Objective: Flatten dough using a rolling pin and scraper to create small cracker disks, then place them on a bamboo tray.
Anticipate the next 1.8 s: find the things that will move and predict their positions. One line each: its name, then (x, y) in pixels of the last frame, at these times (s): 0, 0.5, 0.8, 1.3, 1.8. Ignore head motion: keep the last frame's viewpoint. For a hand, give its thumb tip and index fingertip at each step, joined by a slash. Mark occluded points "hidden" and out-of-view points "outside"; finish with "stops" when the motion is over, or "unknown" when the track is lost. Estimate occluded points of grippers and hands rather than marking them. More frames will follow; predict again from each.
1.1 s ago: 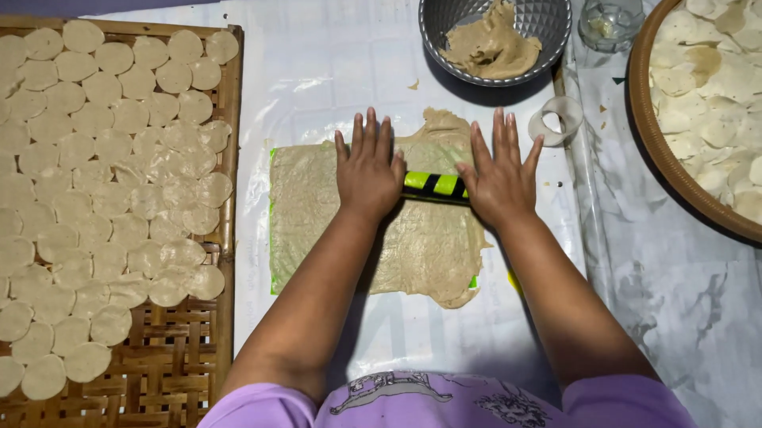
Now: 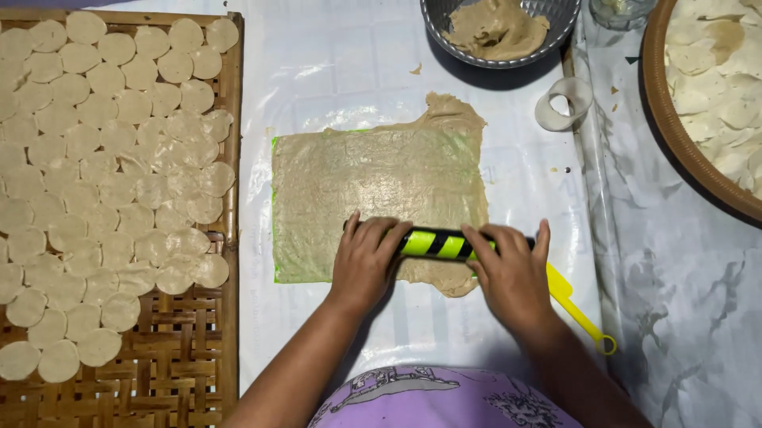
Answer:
green and black striped rolling pin: (438, 243) (443, 247) (441, 219) (443, 244) (436, 273)
left hand: (408, 250)/(411, 221) (416, 244)/(411, 205) (413, 188)/(399, 148) (402, 183)/(391, 155) (404, 255)/(390, 217)
right hand: (470, 264)/(464, 229) (454, 255)/(476, 214) (461, 191)/(484, 152) (478, 192)/(495, 168) (465, 257)/(483, 220)

